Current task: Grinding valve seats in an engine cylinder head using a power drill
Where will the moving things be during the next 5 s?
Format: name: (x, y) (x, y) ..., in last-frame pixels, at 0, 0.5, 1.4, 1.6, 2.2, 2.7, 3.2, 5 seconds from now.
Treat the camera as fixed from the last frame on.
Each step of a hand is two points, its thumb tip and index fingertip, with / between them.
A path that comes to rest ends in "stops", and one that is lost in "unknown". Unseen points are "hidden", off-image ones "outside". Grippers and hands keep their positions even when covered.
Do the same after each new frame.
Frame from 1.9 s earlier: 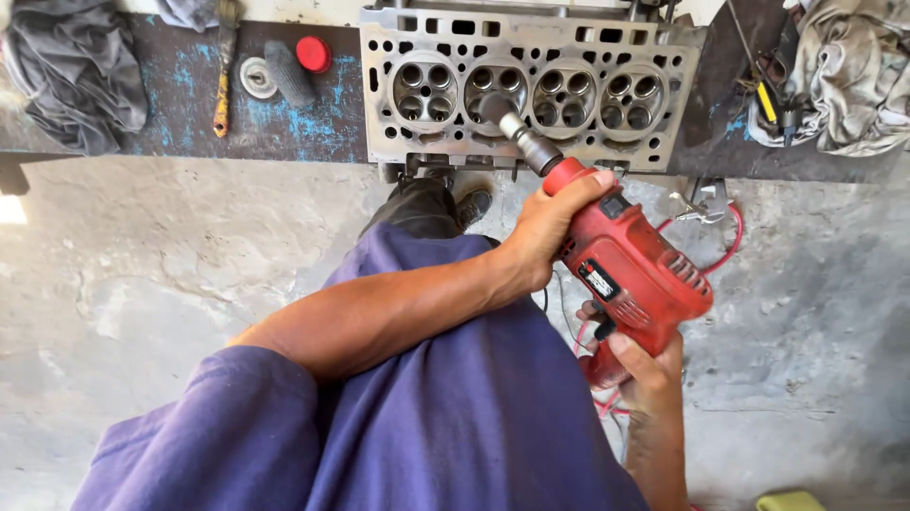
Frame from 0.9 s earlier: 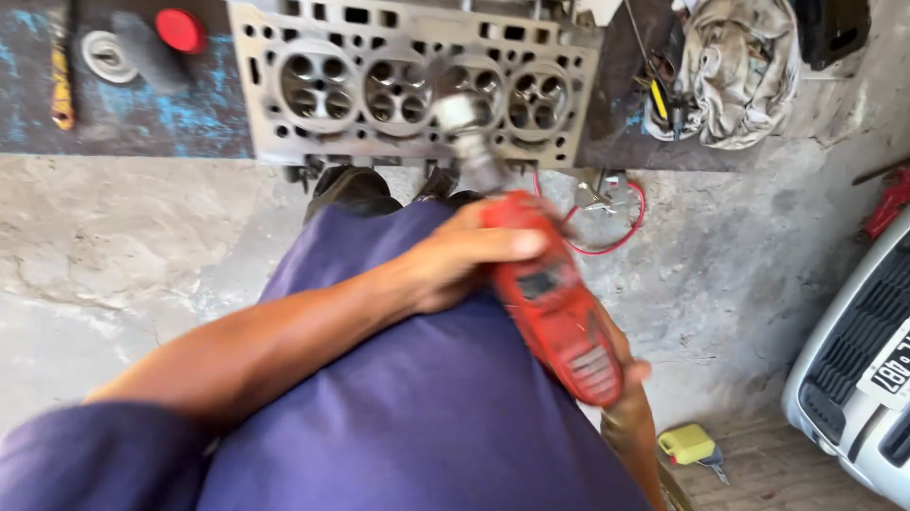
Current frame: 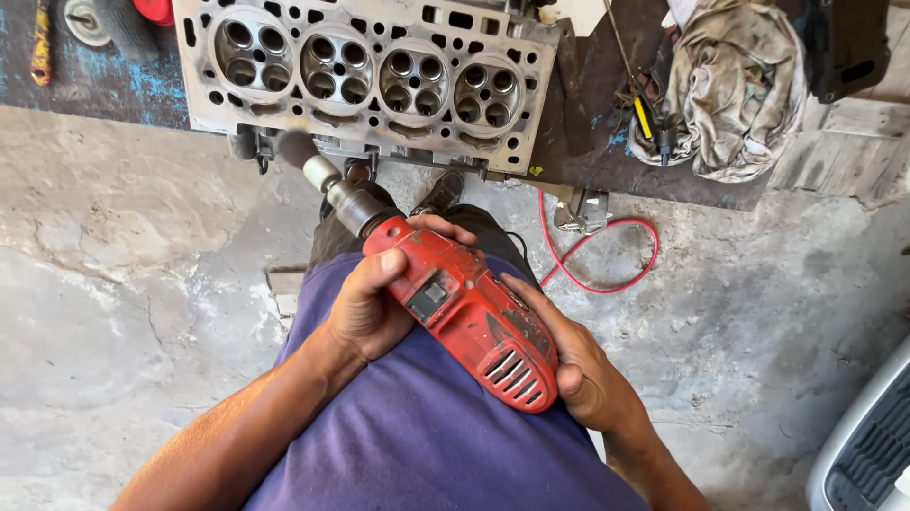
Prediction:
red power drill with wire brush: (448, 294) (411, 262) (280, 141) (270, 139) (325, 186) (397, 183) (382, 180) (361, 242)
left hand: (403, 261)/(450, 232) (362, 218)/(417, 205) (231, 91)/(305, 103) (219, 86)/(295, 99) (243, 121)/(314, 134) (292, 170)/(344, 133) (209, 151)/(304, 112) (276, 123)/(323, 154)
right hand: (574, 377)/(506, 278) (529, 321)/(475, 257) (333, 146)/(367, 166) (321, 145)/(358, 164) (400, 324)/(414, 259) (458, 300)/(435, 244) (451, 291)/(419, 250) outside/(417, 480)

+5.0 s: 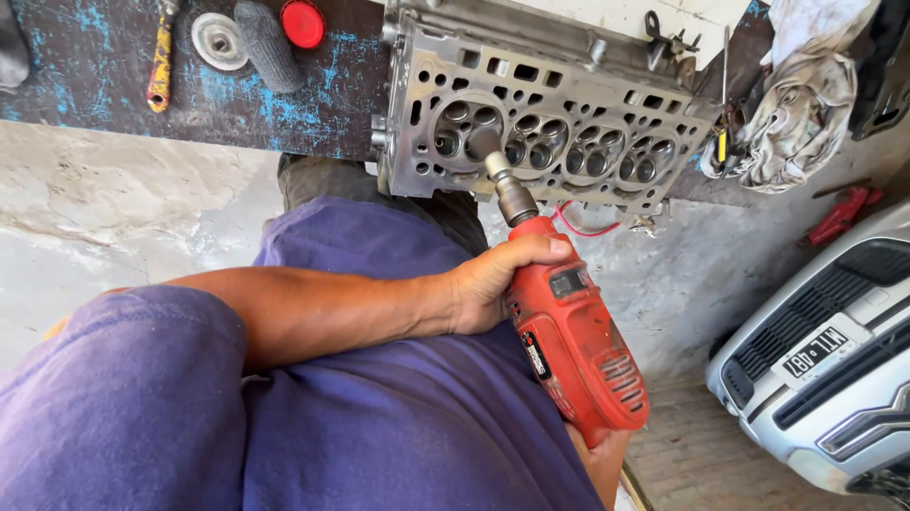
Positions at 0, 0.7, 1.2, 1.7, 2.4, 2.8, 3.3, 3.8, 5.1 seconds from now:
red power drill with wire brush: (564, 309) (555, 290) (530, 292) (523, 286) stops
left hand: (564, 254)/(570, 260) (548, 214)/(558, 242) (528, 193)/(539, 221) (521, 174)/(534, 210) (526, 170)/(538, 206) (529, 172)/(545, 211) (527, 173)/(543, 209) (524, 172)/(537, 210) (520, 181)/(526, 209)
right hand: (559, 503)/(594, 465) (552, 411)/(564, 400) (502, 428)/(531, 415) (484, 436)/(529, 412) (483, 430)/(528, 406) (486, 422)/(531, 399) (490, 432)/(530, 408) (490, 438)/(533, 416) (491, 424)/(525, 414)

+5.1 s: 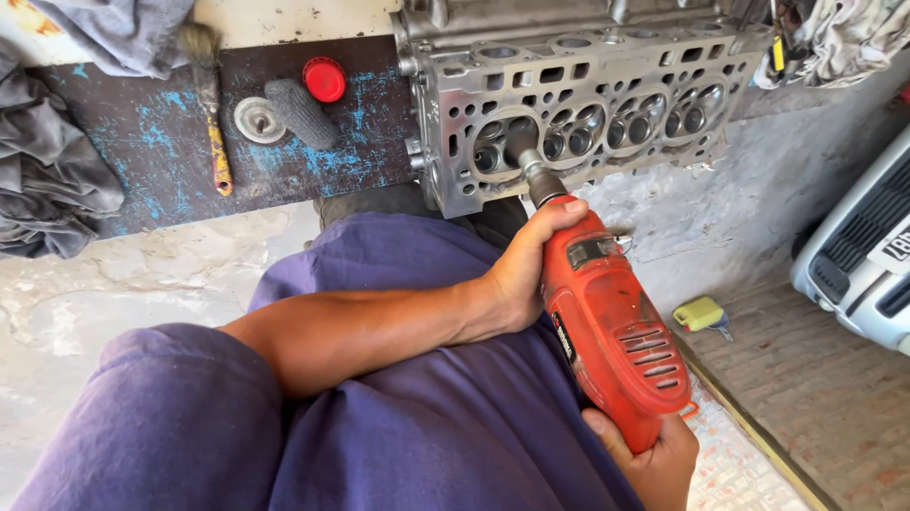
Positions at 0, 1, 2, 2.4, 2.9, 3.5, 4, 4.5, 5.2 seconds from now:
red power drill with wire brush: (601, 292) (581, 293) (572, 296) (578, 296) (578, 294) (555, 299) (524, 305) stops
left hand: (582, 206)/(591, 226) (555, 207)/(586, 241) (542, 204)/(568, 239) (546, 209)/(562, 236) (549, 204)/(575, 239) (533, 215)/(583, 254) (509, 216)/(530, 244) (506, 220)/(538, 264) (508, 221)/(545, 263)
right hand: (593, 415)/(621, 399) (581, 422)/(605, 401) (568, 434)/(601, 415) (574, 429)/(605, 405) (575, 426)/(605, 406) (551, 423)/(603, 371) (518, 423)/(582, 365) (511, 426)/(570, 369) (508, 428)/(571, 368)

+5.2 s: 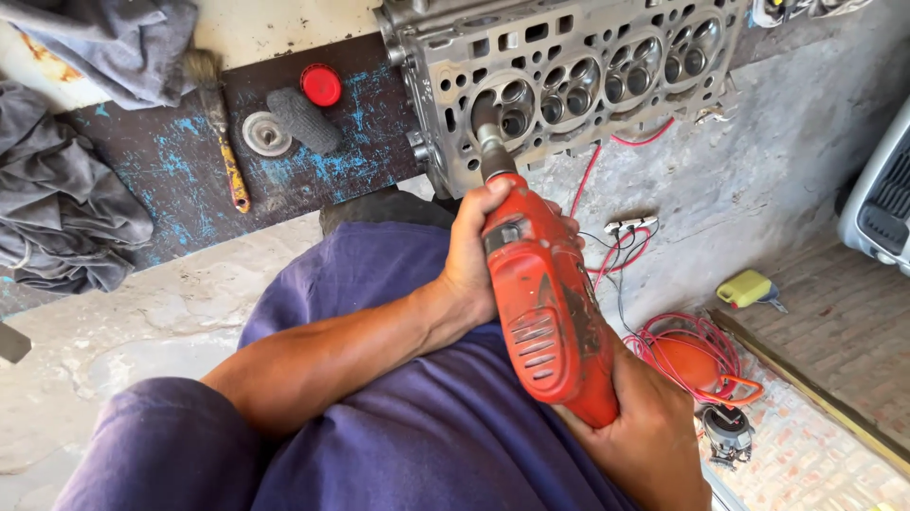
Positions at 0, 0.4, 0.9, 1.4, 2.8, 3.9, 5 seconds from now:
red power drill with wire brush: (536, 271) (551, 268) (577, 263) (551, 250) (544, 265) (574, 266) (571, 258)
left hand: (505, 182)/(550, 218) (523, 180)/(567, 220) (554, 189)/(573, 213) (588, 203)/(566, 201) (576, 210)/(545, 215) (603, 209)/(569, 218) (601, 198)/(560, 213)
right hand: (542, 394)/(596, 321) (554, 383)/(600, 324) (582, 373)/(622, 316) (539, 326)/(564, 303) (531, 318)/(539, 316) (568, 331)/(567, 341) (568, 321)/(566, 329)

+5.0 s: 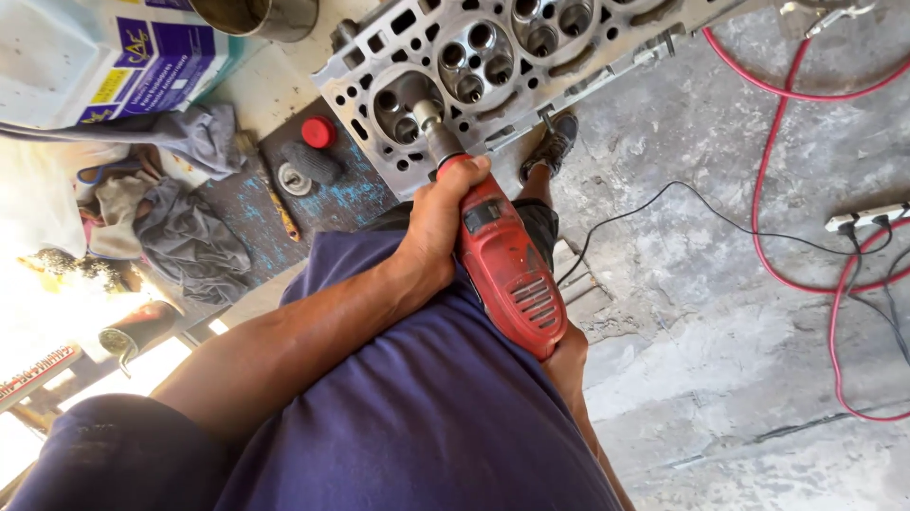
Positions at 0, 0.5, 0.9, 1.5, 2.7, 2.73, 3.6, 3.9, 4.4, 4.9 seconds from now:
red power drill with wire brush: (500, 240) (501, 246) (504, 245) (501, 245) (502, 240) (505, 236) (448, 213) (454, 213) (465, 209) (471, 196)
left hand: (494, 162)/(489, 191) (488, 171)/(483, 194) (493, 169)/(487, 194) (492, 168)/(490, 197) (476, 153)/(489, 180) (472, 149)/(487, 178) (400, 118)/(428, 147) (397, 118)/(427, 151) (405, 111)/(437, 146) (385, 96)/(424, 146)
right hand: (508, 315)/(525, 328) (508, 318)/(525, 329) (507, 320)/(528, 329) (506, 327)/(531, 331) (504, 331)/(540, 332) (505, 333)/(541, 334) (460, 350)/(493, 320) (468, 348)/(504, 330) (481, 349)/(512, 335) (507, 338)/(544, 303)

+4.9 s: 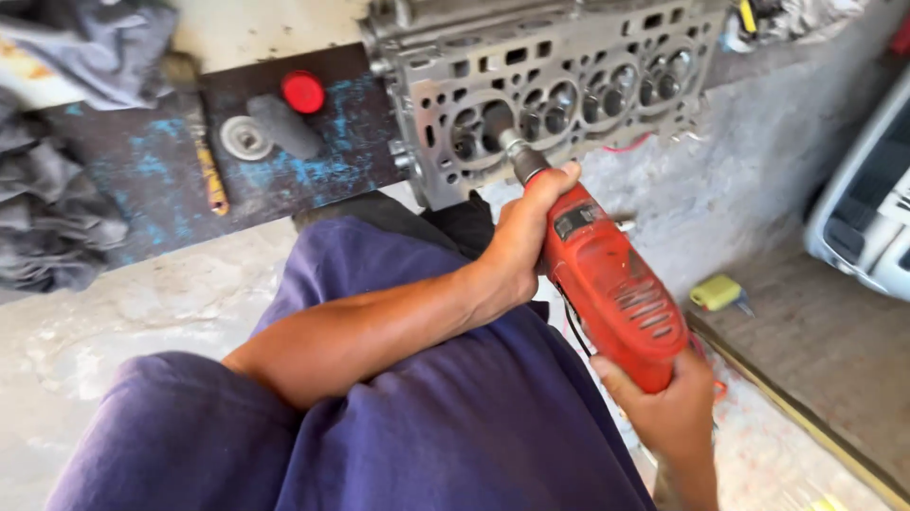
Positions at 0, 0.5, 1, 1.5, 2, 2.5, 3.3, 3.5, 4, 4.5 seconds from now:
red power drill with wire brush: (601, 258) (635, 230) (625, 240) (625, 245) (622, 242) (622, 249) (592, 273) (583, 283) (578, 282) (574, 283)
left hand: (573, 170)/(573, 210) (578, 144)/(587, 184) (567, 154)/(576, 193) (565, 159)/(573, 204) (569, 156)/(577, 198) (565, 163)/(574, 202) (547, 197)/(556, 225) (548, 212)/(552, 232) (550, 218)/(555, 237) (556, 218)/(565, 229)
right hand: (595, 360)/(621, 335) (669, 337)/(683, 321) (645, 343)/(653, 325) (646, 348)/(656, 324) (635, 349)/(645, 324) (645, 354)/(652, 331) (604, 369)/(622, 345) (594, 378)/(618, 358) (601, 371)/(616, 372) (595, 367)/(611, 364)

